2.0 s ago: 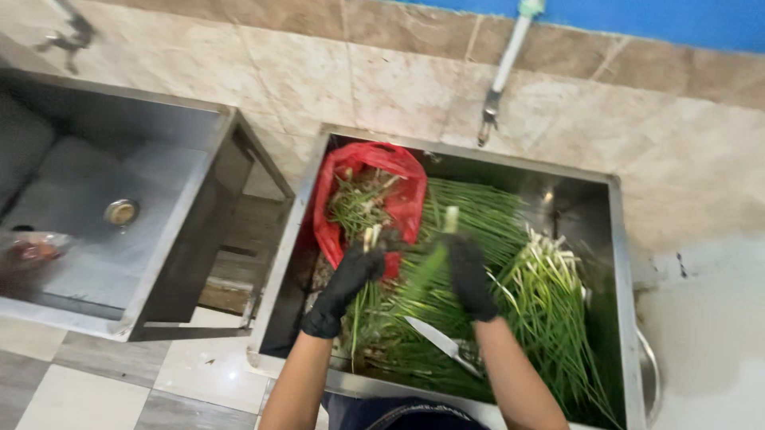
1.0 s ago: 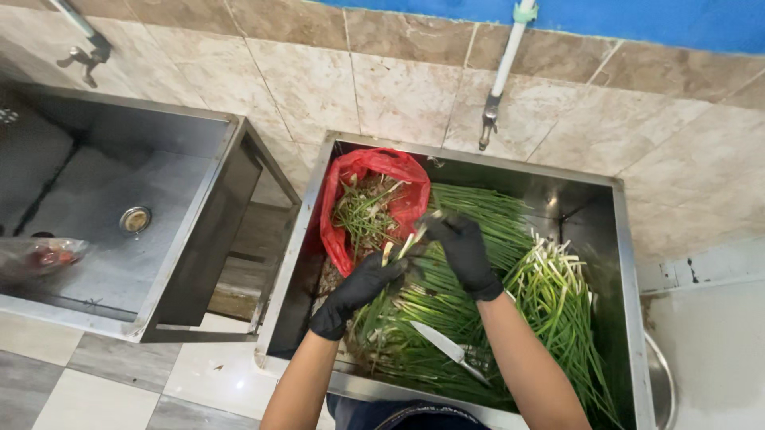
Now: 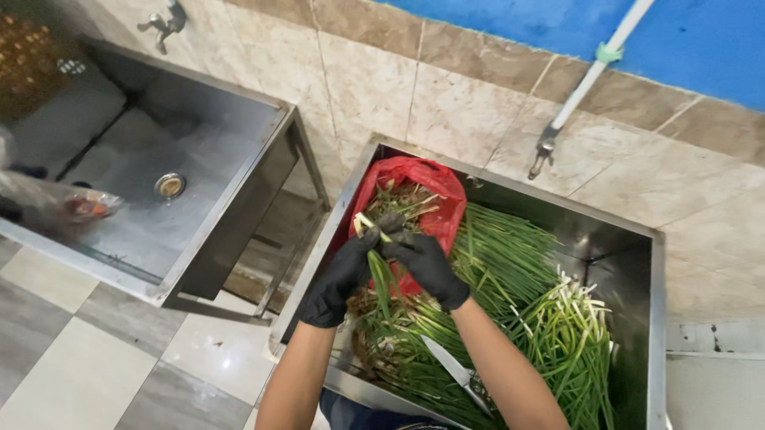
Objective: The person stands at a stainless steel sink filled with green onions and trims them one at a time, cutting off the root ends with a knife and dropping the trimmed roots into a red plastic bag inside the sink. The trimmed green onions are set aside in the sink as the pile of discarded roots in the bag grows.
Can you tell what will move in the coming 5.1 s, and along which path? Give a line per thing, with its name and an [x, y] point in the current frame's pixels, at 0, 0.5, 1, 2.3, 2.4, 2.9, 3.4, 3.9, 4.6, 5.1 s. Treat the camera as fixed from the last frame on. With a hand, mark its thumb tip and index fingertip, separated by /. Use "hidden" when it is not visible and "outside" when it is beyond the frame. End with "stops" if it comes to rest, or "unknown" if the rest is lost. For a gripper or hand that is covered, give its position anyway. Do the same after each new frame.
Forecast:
small bunch of green onions: [377, 263] [355, 257] [396, 243] [423, 278] [407, 278] [374, 273] [409, 282] [402, 281] [375, 263] [392, 257]
single green onion: hidden [455, 219] [443, 240] hidden hidden hidden hidden hidden hidden hidden
left hand: [373, 227]/[395, 219] [385, 230]/[396, 227] [435, 223]/[440, 208] [450, 266]/[459, 254] [435, 267]/[443, 254] [392, 261]/[397, 255] [416, 274]/[417, 266] [406, 266]/[409, 265] [349, 235]/[367, 226] [364, 217]/[380, 206]
right hand: [390, 248]/[385, 243] [466, 204]/[452, 199] [450, 230]/[439, 229] [463, 265]/[459, 263] [469, 259]/[466, 260] [425, 219]/[426, 209] [422, 259]/[418, 260] [419, 248]/[418, 242] [419, 241]/[385, 255] [460, 265]/[418, 276]

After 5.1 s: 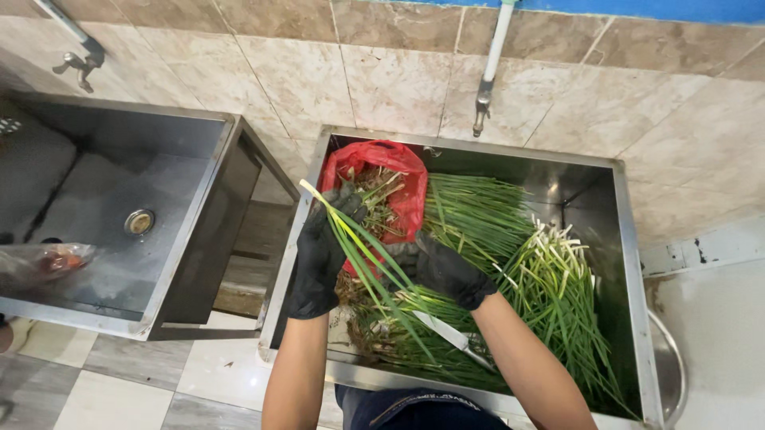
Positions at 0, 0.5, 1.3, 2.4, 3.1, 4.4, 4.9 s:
steel kitchen knife: [453, 337] [453, 337] [453, 337] [453, 337] hidden [360, 240] [444, 302]
small bunch of green onions: [355, 239] [373, 234] hidden hidden hidden hidden hidden
bunch of green onions: hidden hidden hidden [396, 314] [336, 290] [350, 275] [353, 289]
left hand: [320, 207]/[334, 193] [334, 204]/[355, 190] [335, 351]/[339, 343] [384, 337]/[369, 309] [349, 265]/[346, 252] [373, 266]/[374, 251] [363, 256]/[366, 245]
right hand: [420, 232]/[384, 251] [399, 300]/[409, 272] [504, 359]/[503, 346] [395, 306]/[396, 287] [461, 348]/[467, 342] [389, 262]/[405, 265] [452, 314]/[460, 326]

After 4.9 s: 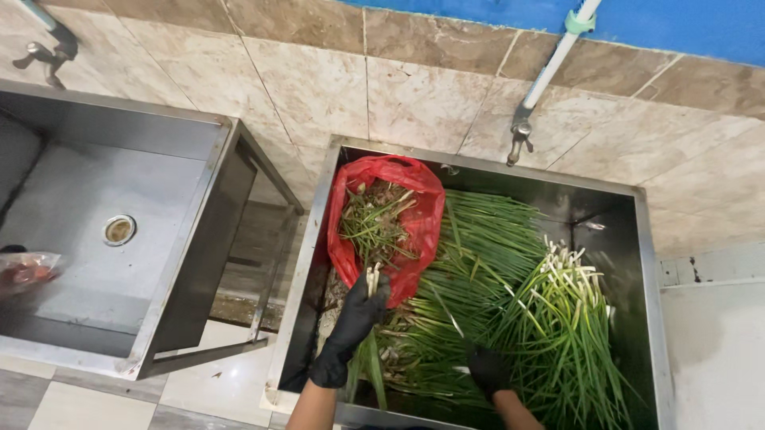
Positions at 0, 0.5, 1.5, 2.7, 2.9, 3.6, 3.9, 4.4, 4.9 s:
steel kitchen knife: [458, 331] [438, 354] stops
bunch of green onions: [369, 325] [378, 331] [380, 309] [357, 310] [353, 315] [365, 318] [364, 315] [362, 314] [368, 316]
left hand: [381, 290]/[383, 276] [395, 293]/[402, 311] [398, 268]/[403, 259] [370, 280]/[368, 277] [364, 287]/[361, 285] [369, 288]/[369, 286] [368, 287]/[370, 284] [369, 287]/[371, 286] [377, 290]/[378, 283]
right hand: [463, 340]/[469, 350] [412, 286]/[409, 277] [404, 253]/[401, 247] [377, 245]/[375, 250] [401, 193]/[396, 195] [378, 257]/[374, 268] [378, 248]/[376, 253] [374, 243]/[369, 241] [388, 246]/[385, 247]

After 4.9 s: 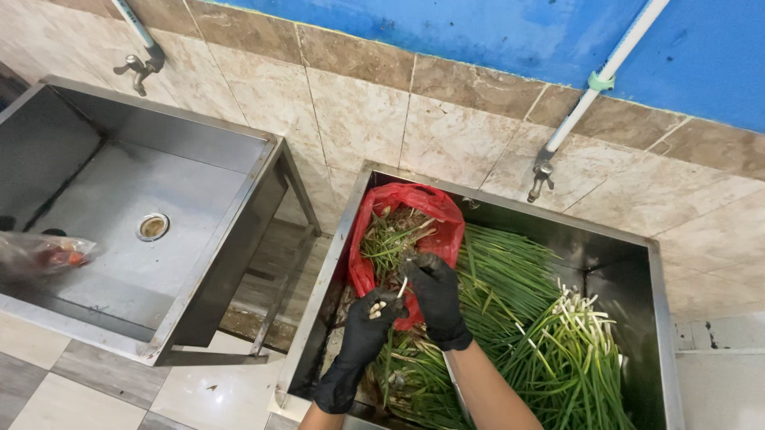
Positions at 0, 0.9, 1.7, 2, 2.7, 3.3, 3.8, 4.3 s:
bunch of green onions: [385, 332] [385, 327] [382, 336] [373, 343] [388, 324] [387, 331] [389, 339] [387, 338]
left hand: [396, 308]/[398, 301] [398, 298]/[403, 296] [393, 306]/[400, 308] [387, 310]/[394, 311] [389, 292]/[403, 297] [400, 306]/[407, 304] [399, 307]/[406, 305] [400, 310]/[409, 314]
right hand: [411, 266]/[409, 267] [419, 270]/[412, 273] [429, 253]/[421, 257] [437, 253]/[427, 256] [427, 262]/[417, 258] [436, 261]/[432, 261] [405, 292]/[402, 295] [434, 266]/[432, 259]

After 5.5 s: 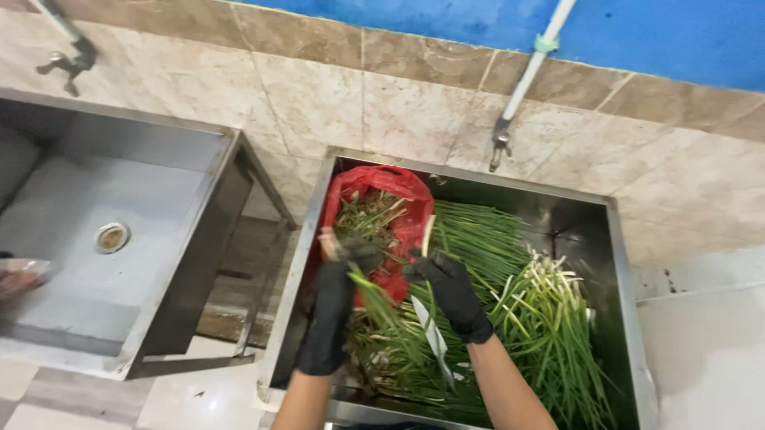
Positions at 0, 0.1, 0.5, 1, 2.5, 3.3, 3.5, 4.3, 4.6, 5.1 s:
bunch of green onions: [365, 287] [342, 297] [366, 300] [349, 309] [391, 332] [401, 341] [394, 330] [383, 305] [392, 296] [364, 292]
single green onion: [428, 281] [430, 276] [392, 279] [367, 289] [515, 278] [509, 271] [536, 288] hidden hidden hidden
left hand: [351, 265]/[354, 266] [341, 266]/[345, 261] [392, 271]/[388, 268] [366, 286]/[370, 288] [415, 318]/[424, 308] [435, 325]/[436, 332] [405, 295]/[411, 299] [377, 267]/[392, 264] [392, 271]/[402, 267] [382, 273]/[391, 263]
right hand: [421, 263]/[415, 266] [423, 260]/[418, 259] [398, 251]/[399, 265] [423, 192]/[422, 200] [534, 252]/[527, 246] [542, 243]/[535, 232] [558, 265]/[557, 261] [471, 315]/[464, 302] [394, 293]/[392, 297] [424, 279]/[412, 283]

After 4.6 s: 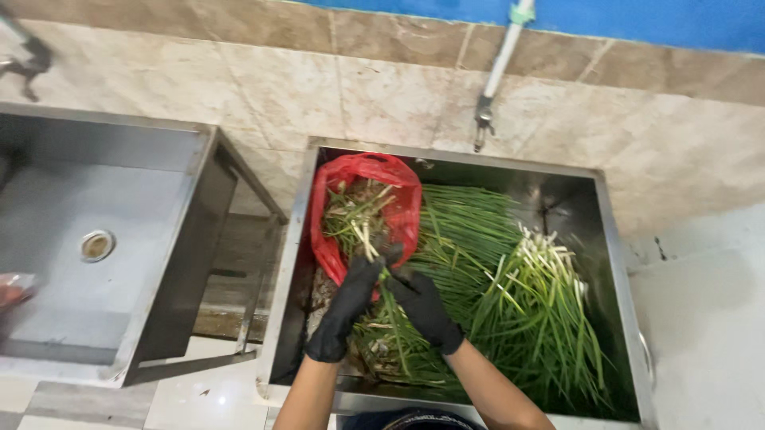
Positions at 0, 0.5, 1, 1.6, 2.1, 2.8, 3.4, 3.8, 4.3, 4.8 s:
bunch of green onions: [385, 284] [356, 283] [354, 266] [340, 258] [311, 278] [334, 293] [345, 300] [353, 315] [355, 305] [371, 276]
single green onion: hidden [409, 260] [389, 262] [359, 244] [331, 257] [355, 278] [363, 278] [374, 275] [427, 268] hidden
left hand: [382, 259]/[393, 254] [373, 262]/[381, 251] [374, 236]/[379, 243] [346, 229]/[350, 243] [328, 252]/[335, 254] [350, 277]/[358, 277] [360, 283]/[365, 285] [370, 288]/[375, 286] [342, 277]/[367, 277] [346, 249]/[377, 228]
right hand: [386, 281]/[385, 285] [415, 265]/[403, 270] [408, 269]/[391, 272] [407, 289]/[407, 287] [371, 247]/[371, 244] [397, 198]/[392, 212] [386, 221]/[379, 232] [383, 229]/[376, 224] [435, 239]/[422, 248] [481, 267]/[467, 264]

